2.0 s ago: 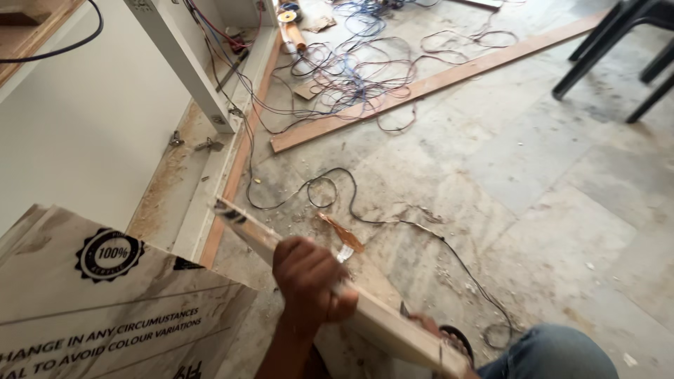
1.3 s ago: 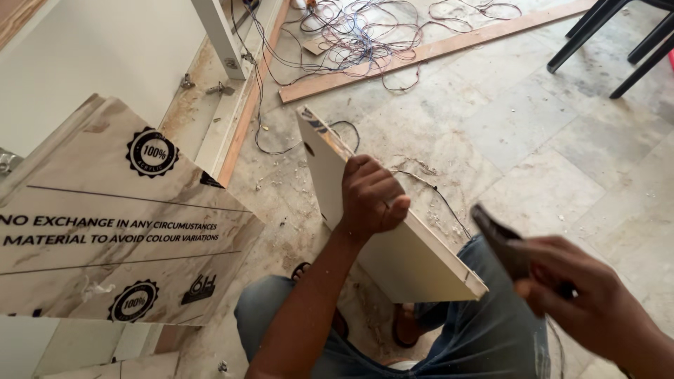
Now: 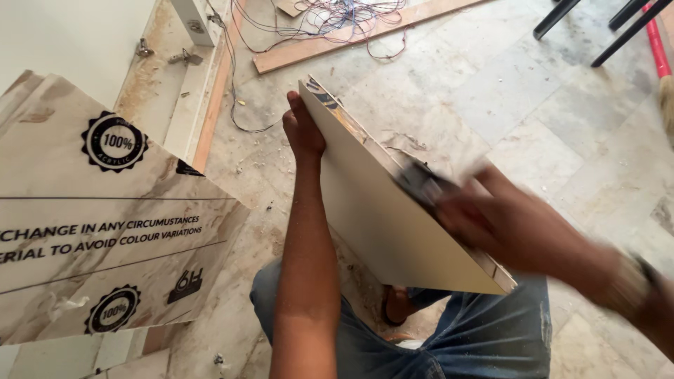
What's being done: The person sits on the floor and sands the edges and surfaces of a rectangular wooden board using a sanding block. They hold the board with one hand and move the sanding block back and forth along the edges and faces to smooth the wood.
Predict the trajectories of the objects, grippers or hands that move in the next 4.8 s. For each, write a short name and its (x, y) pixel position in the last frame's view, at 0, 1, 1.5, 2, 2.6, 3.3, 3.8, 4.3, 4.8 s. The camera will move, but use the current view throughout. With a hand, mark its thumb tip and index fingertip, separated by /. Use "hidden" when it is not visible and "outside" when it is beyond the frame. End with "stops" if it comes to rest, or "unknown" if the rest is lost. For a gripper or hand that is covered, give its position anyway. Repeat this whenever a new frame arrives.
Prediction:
white laminated wooden board: (379, 211) (390, 199) (382, 211) (379, 214) (393, 209) (389, 209) (389, 218) (381, 203) (365, 211)
small black and red hand plane: (434, 195) (552, 261) (444, 179) (460, 204) (553, 286) (545, 289) (414, 155) (471, 217) (455, 197)
thin printed edge strip: (379, 156) (411, 155) (370, 146) (395, 177) (422, 180) (421, 185) (355, 123) (400, 177) (359, 196)
left hand: (289, 93)/(323, 108) (292, 96)/(321, 115) (277, 108)/(304, 123) (281, 108)/(312, 125) (306, 99)/(332, 119) (312, 103)/(340, 120) (309, 100)/(333, 113) (302, 100)/(330, 114) (286, 101)/(290, 102)
right hand: (453, 228)/(442, 218) (557, 290)/(538, 266) (458, 200)/(439, 181) (476, 237)/(458, 214) (552, 308)/(533, 281) (547, 318)/(525, 288) (427, 181)/(417, 170) (498, 259)/(477, 236) (477, 198)/(436, 183)

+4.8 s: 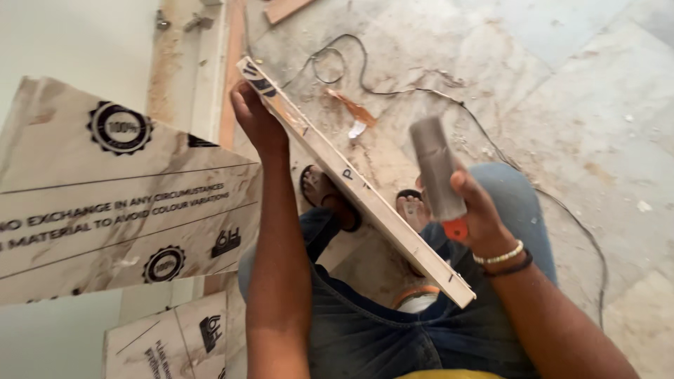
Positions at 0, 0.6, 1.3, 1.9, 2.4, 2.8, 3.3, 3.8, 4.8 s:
white laminated wooden board: (353, 189) (347, 183) (348, 184) (353, 178) (353, 177) (352, 176) (351, 178) stops
small black and red hand plane: (438, 174) (407, 201) stops
thin printed edge strip: (345, 174) (347, 170) (348, 169) (353, 163) stops
left hand: (242, 88)/(260, 83) (472, 320)/(456, 287) (476, 301)/(463, 286) (473, 292)/(457, 282) (472, 292)/(459, 283) (475, 292)/(452, 284) (475, 294)/(452, 287) (476, 295)/(444, 289) (478, 297)/(456, 289)
right hand: (458, 177)/(422, 157) (425, 204)/(391, 194) stops

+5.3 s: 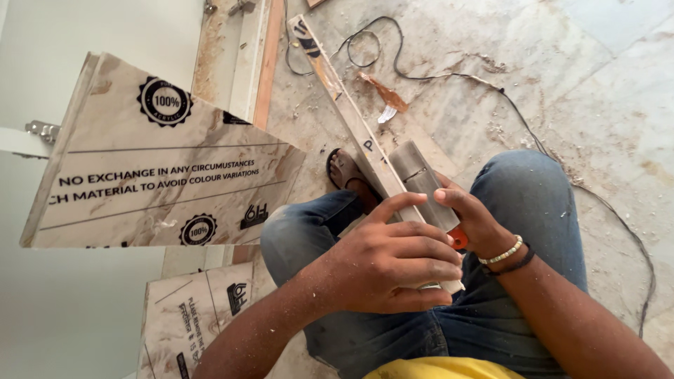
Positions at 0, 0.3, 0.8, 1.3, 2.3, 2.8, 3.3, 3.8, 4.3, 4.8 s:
white laminated wooden board: (374, 160) (372, 157) (370, 159) (395, 202) (382, 200) (373, 182) (366, 171) (370, 169) (370, 164) (375, 170)
small black and red hand plane: (425, 189) (425, 190) (426, 185) (434, 189) (429, 170) (399, 161) (397, 158) (401, 168) (416, 152) (416, 160)
thin printed edge strip: (369, 145) (368, 143) (363, 142) (334, 115) (330, 116) (298, 91) (237, 90) (126, 103) hidden hidden
left hand: (449, 301)/(450, 280) (448, 292)/(446, 275) (429, 233)/(423, 221) (371, 172)/(384, 170) (375, 167)/(361, 184) (319, 122)/(315, 152) (181, 99)/(201, 135) (23, 157)/(73, 164) (281, 247)/(281, 253) (277, 227)/(263, 227)
right hand: (441, 191)/(408, 174) (442, 191)/(409, 176) (441, 192)/(410, 175) (442, 194)/(412, 175) (431, 203)/(421, 163) (388, 195)/(390, 151) (388, 193)/(388, 158) (393, 198)/(397, 163) (404, 183)/(412, 154) (405, 188)/(411, 160)

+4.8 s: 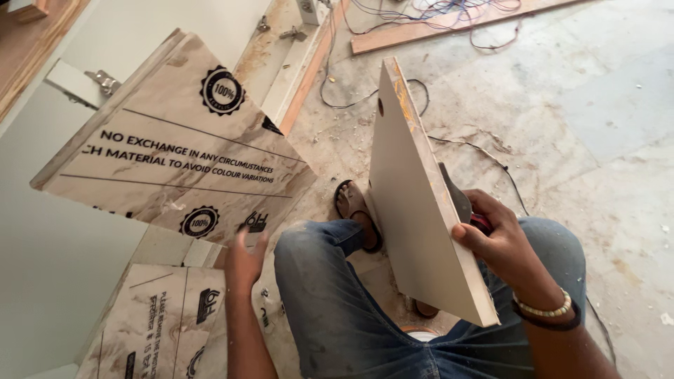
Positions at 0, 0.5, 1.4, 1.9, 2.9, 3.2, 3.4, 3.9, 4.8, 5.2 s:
white laminated wooden board: (419, 205) (417, 202) (413, 219) (391, 219) (412, 227) (403, 216) (406, 221) (404, 211) (415, 215) (417, 229)
small black and red hand plane: (462, 206) (463, 206) (508, 279) (501, 326) (392, 103) (508, 329) (499, 306) (515, 298) (542, 352) (450, 177)
left hand: (274, 241)/(254, 237) (506, 333)/(509, 320) (362, 80)/(381, 102) (340, 84)/(367, 101) (352, 83)/(377, 101) (355, 86)/(385, 101) (358, 89)/(387, 107) (357, 84)/(381, 101) (370, 81)/(394, 103) (368, 87)/(387, 105)
right hand: (454, 228)/(449, 206) (454, 225)/(449, 206) (512, 289)/(507, 283) (501, 368)/(489, 332) (395, 139)/(400, 134) (511, 370)/(495, 332) (500, 348)/(489, 317) (501, 335)/(489, 297) outside/(519, 343) (449, 208)/(452, 192)

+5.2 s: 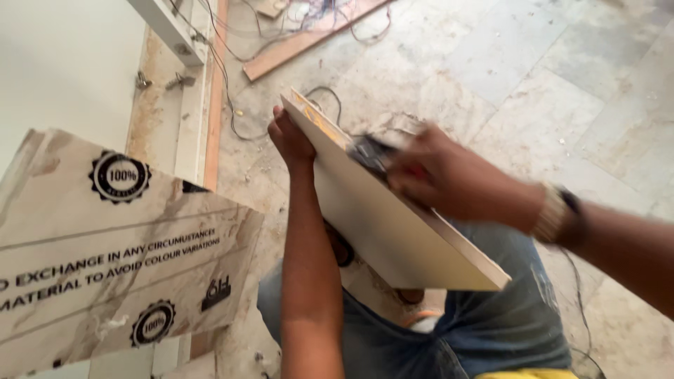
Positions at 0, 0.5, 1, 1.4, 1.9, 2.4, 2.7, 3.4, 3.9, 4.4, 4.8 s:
white laminated wooden board: (379, 219) (376, 211) (373, 207) (382, 213) (375, 213) (376, 215) (376, 216) (376, 208) (369, 215) (373, 215) (375, 216)
small black and red hand plane: (386, 164) (408, 177) (499, 249) (319, 111) (529, 290) (398, 183) (511, 263) (532, 277) (378, 168) (382, 151) (498, 257)
right hand: (398, 192)/(394, 176) (427, 205)/(420, 194) (510, 287)/(487, 258) (334, 139)/(334, 130) (536, 309)/(510, 284) (416, 215)/(405, 198) (521, 297)/(501, 272) (533, 311)/(513, 286) (397, 203)/(391, 190) (404, 189)/(402, 179) (516, 296)/(497, 272)

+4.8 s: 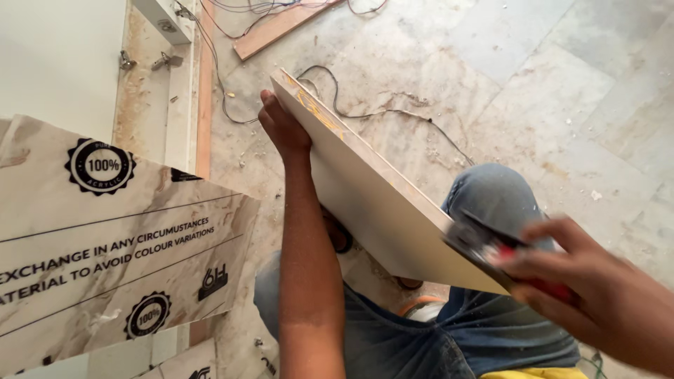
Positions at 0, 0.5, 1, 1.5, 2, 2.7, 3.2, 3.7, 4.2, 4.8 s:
white laminated wooden board: (369, 205) (376, 211) (380, 206) (371, 199) (375, 209) (372, 205) (375, 208) (381, 206) (390, 220) (392, 214)
small black and red hand plane: (493, 253) (344, 123) (399, 163) (519, 285) (361, 152) (375, 163) (419, 185) (493, 254) (352, 127) (364, 124)
left hand: (262, 95)/(298, 105) (258, 92)/(294, 103) (263, 93)/(299, 102) (270, 87)/(306, 101) (265, 84)/(302, 93) (263, 84)/(301, 93) (266, 89)/(301, 100) (275, 87)/(311, 100) stops
right hand: (509, 293)/(491, 267) (363, 161)/(362, 146) (423, 204)/(420, 191) (532, 325)/(506, 296) (375, 188)/(373, 171) (394, 202)/(386, 179) (440, 223)/(435, 213) (509, 290)/(490, 262) (371, 160)/(369, 142) (395, 168)/(391, 154)

